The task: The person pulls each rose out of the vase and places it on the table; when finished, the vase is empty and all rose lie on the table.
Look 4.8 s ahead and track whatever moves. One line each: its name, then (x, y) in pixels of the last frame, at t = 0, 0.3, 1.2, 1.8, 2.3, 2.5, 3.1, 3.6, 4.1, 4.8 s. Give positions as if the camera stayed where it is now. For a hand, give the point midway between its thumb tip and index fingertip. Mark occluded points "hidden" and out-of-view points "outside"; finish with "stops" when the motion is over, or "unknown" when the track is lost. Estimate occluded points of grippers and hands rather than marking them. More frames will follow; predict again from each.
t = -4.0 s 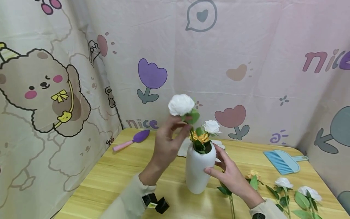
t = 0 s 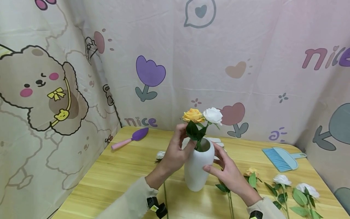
yellow rose: (193, 117) (194, 116) (193, 120) (195, 119) (184, 103) (169, 89) (118, 86) (128, 118) (135, 150) (135, 160)
left hand: (192, 134) (194, 132) (194, 126) (194, 126) (186, 113) (172, 100) (125, 96) (129, 131) (133, 163) (137, 160)

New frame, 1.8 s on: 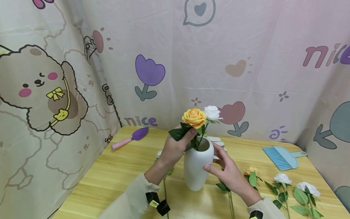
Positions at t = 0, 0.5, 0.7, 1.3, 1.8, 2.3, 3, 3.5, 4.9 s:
yellow rose: (194, 119) (182, 103) (168, 88) (115, 85) (126, 117) (134, 150) (134, 160) stops
white rose: (212, 114) (212, 114) (212, 114) (212, 114) (212, 114) (212, 114) (212, 114) (212, 114) (186, 96)
left hand: (194, 126) (185, 112) (171, 99) (124, 96) (128, 130) (133, 163) (137, 159) (155, 143) (187, 114)

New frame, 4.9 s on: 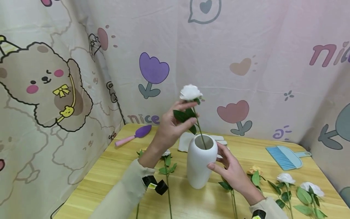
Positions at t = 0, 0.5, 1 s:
white rose: (191, 94) (133, 63) hidden
left hand: (192, 112) (145, 83) unknown

